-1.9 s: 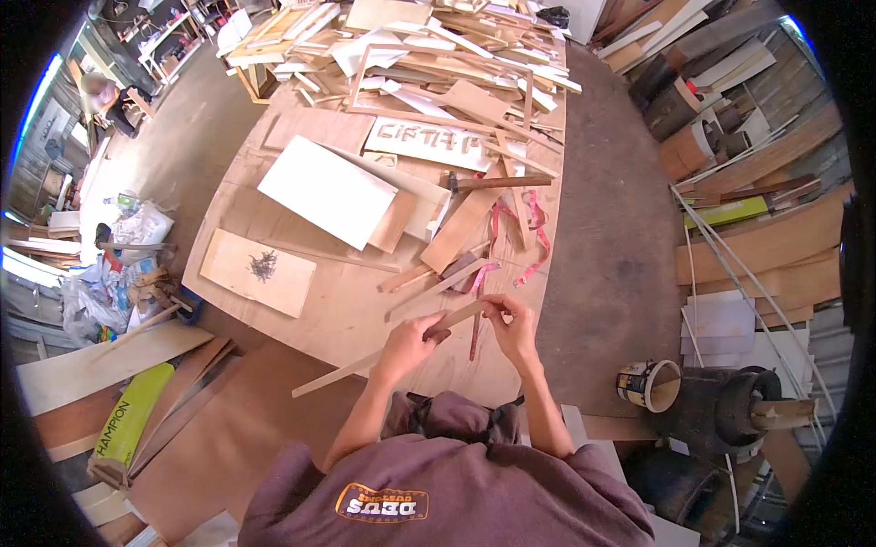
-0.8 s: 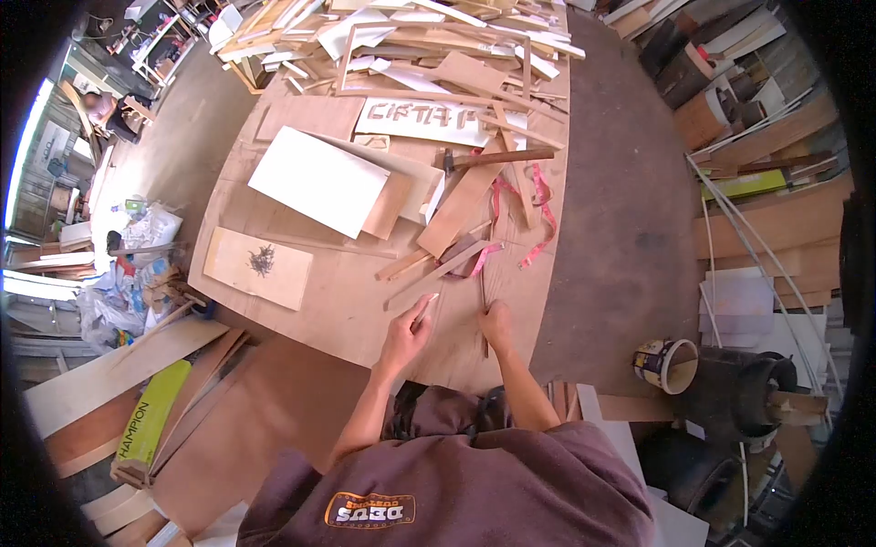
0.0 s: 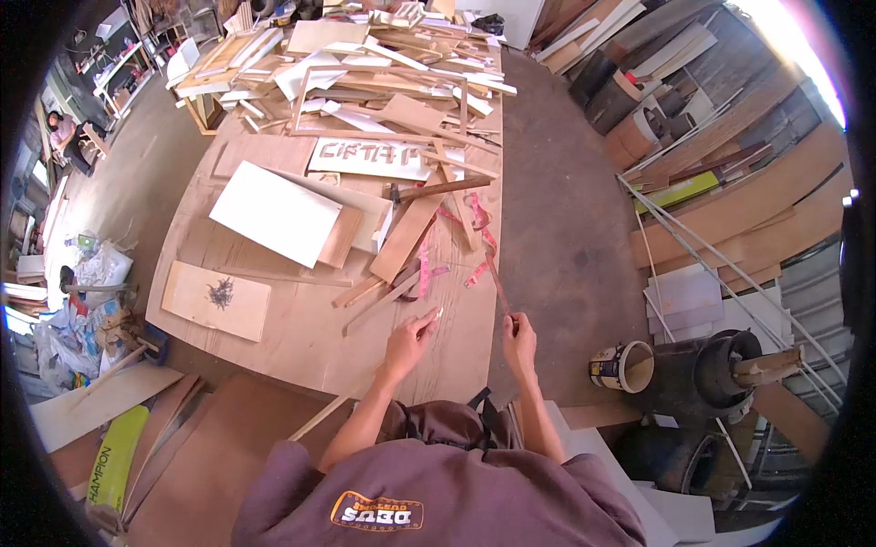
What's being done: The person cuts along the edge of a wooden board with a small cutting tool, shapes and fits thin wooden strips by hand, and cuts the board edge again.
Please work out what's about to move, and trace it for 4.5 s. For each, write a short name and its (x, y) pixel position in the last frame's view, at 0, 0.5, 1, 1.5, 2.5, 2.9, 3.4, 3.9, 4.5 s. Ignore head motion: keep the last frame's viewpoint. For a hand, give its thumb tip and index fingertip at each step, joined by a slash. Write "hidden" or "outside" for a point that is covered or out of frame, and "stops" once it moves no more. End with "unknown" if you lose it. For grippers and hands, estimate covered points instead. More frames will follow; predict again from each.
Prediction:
long thin wooden strip: (359, 387) (436, 369) (437, 374) (447, 364) (449, 359) stops
thin rusty hacksaw blade: (505, 305) (532, 309) (537, 313) (519, 306) (506, 311) (508, 303) (505, 306) stops
left hand: (436, 324)/(439, 307) (483, 324)/(488, 304) (496, 324)/(503, 306) stops
right hand: (509, 315)/(511, 318) (531, 314)/(525, 308) (535, 316)/(529, 310) (521, 311)/(515, 305) (508, 326)/(507, 315) (511, 319)/(509, 306) (505, 324)/(506, 308) (505, 323)/(508, 306) (502, 335)/(506, 312)

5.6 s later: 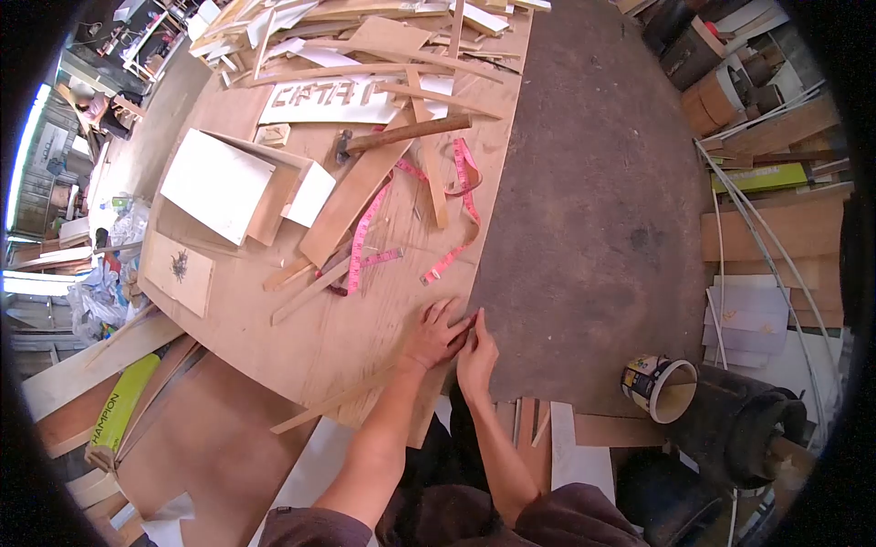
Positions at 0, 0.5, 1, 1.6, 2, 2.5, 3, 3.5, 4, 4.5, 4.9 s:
thin rusty hacksaw blade: (478, 312) (477, 315) (477, 314) (478, 312) (478, 316) (477, 333) (478, 316) (477, 323) (479, 325) (480, 313) (479, 313)
right hand: (474, 337)/(483, 310) (471, 349)/(481, 324) (473, 340)/(485, 312) (472, 335)/(482, 312) (477, 338)/(480, 320) (474, 364)/(479, 341) (476, 340)/(481, 315) (476, 354)/(478, 332) (475, 353)/(480, 331) (479, 336)/(483, 315) (476, 334)/(486, 311)

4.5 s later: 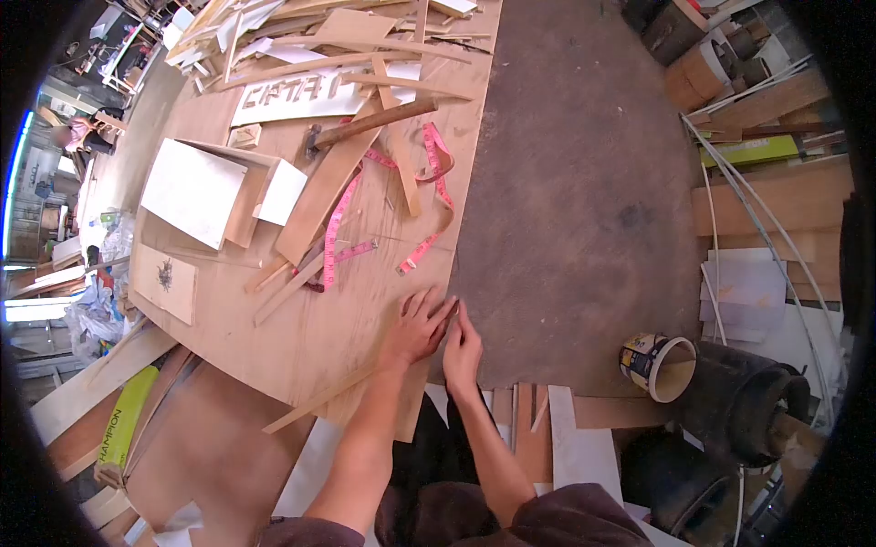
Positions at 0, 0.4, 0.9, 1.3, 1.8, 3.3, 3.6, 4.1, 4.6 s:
thin rusty hacksaw blade: (458, 301) (457, 301) (455, 304) (458, 289) (459, 327) (460, 304) (462, 302) (459, 300) (457, 329)
right hand: (458, 325)/(462, 303) (454, 323)/(465, 299) (445, 346)/(460, 312) (455, 326)/(469, 294) (461, 356)/(466, 332) (456, 328)/(464, 321) (456, 324)/(464, 320) (452, 321)/(458, 324) (451, 355)/(457, 347)

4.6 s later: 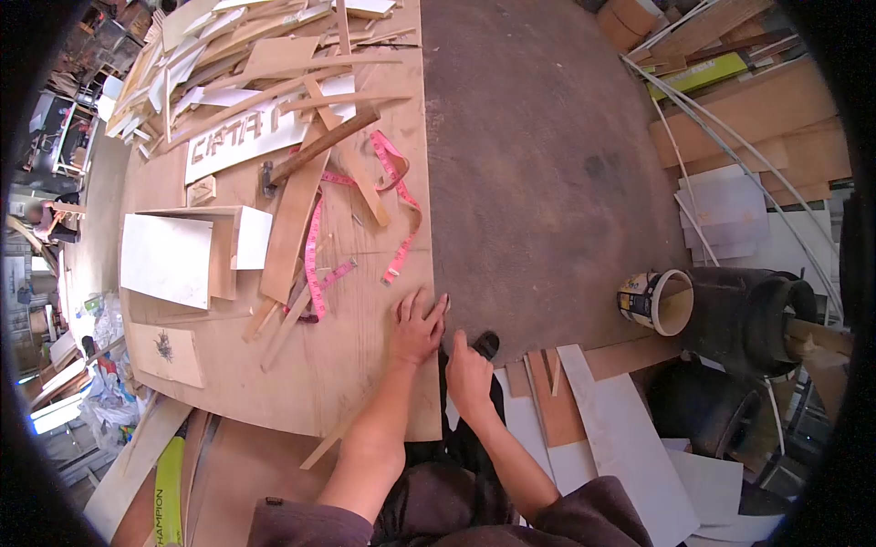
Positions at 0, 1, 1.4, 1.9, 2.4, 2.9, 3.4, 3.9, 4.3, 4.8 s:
thin rusty hacksaw blade: (453, 323) (448, 297) (447, 298) (452, 311) (453, 316) (447, 293) (455, 322) (446, 290) (450, 302) (452, 319)
right hand: (454, 348)/(458, 339) (451, 323)/(454, 316) (450, 320)/(453, 312) (455, 338)/(459, 332) (458, 346)/(461, 342) (448, 309)/(452, 304) (459, 353)/(464, 349) (445, 306)/(449, 306) (450, 324)/(454, 322) (456, 349)/(460, 349)

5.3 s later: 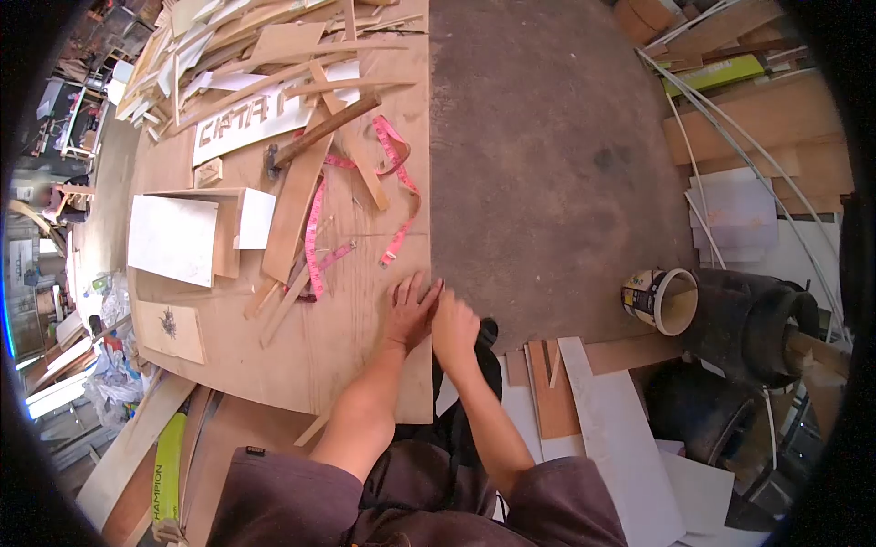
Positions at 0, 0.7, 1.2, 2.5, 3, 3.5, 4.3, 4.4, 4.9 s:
thin rusty hacksaw blade: (443, 284) (445, 295) (446, 296) (448, 303) (443, 276) (447, 297) (445, 285) (443, 277) (447, 300)
right hand: (444, 303)/(446, 301) (446, 313)/(450, 312) (448, 331)/(453, 326) (451, 349)/(457, 346) (441, 292)/(446, 291) (450, 336)/(452, 334) (446, 309)/(448, 306) (444, 295)/(446, 292) (452, 337)/(454, 337)

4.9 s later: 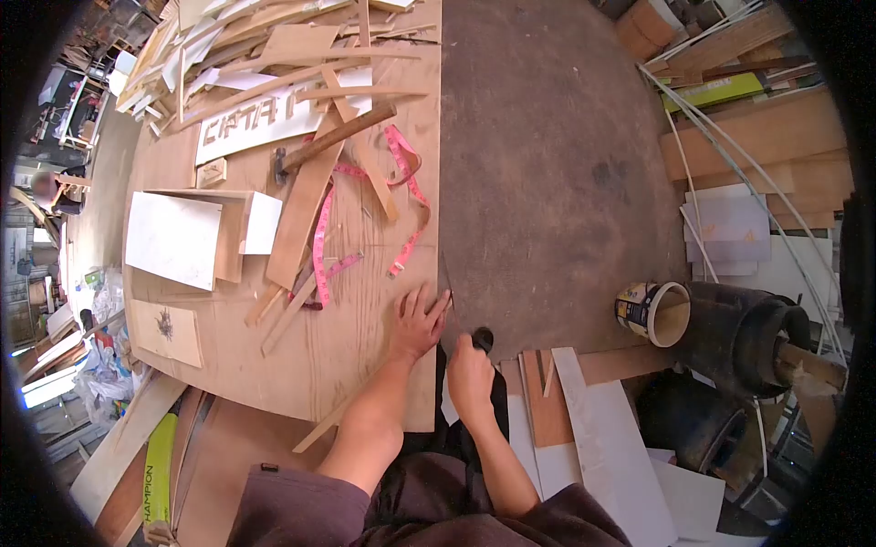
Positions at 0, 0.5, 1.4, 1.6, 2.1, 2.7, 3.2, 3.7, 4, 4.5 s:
long thin wooden strip: (361, 391) (359, 393) (308, 454) (295, 469) (313, 472) (291, 511) (354, 508) (408, 489) (414, 491) (429, 503)
thin rusty hacksaw blade: (454, 312) (451, 294) (416, 298) (378, 264) (328, 239) stops
left hand: (440, 317)/(446, 296) (440, 312)/(444, 291) (321, 385)/(310, 370) (291, 390)/(276, 376) (269, 370)/(248, 371) (264, 356)/(231, 374) (348, 317)/(321, 330) (376, 323)/(347, 329) (376, 336)/(348, 345) (361, 365)/(337, 378)
right hand: (459, 348)/(461, 348) (452, 318)/(456, 316) (404, 345)/(409, 335) (377, 311)/(381, 300) (279, 321)/(255, 297) (248, 311)/(200, 284) (342, 251)/(300, 235) (361, 264)/(334, 239) (349, 304)/(339, 291) (328, 326)/(330, 320)

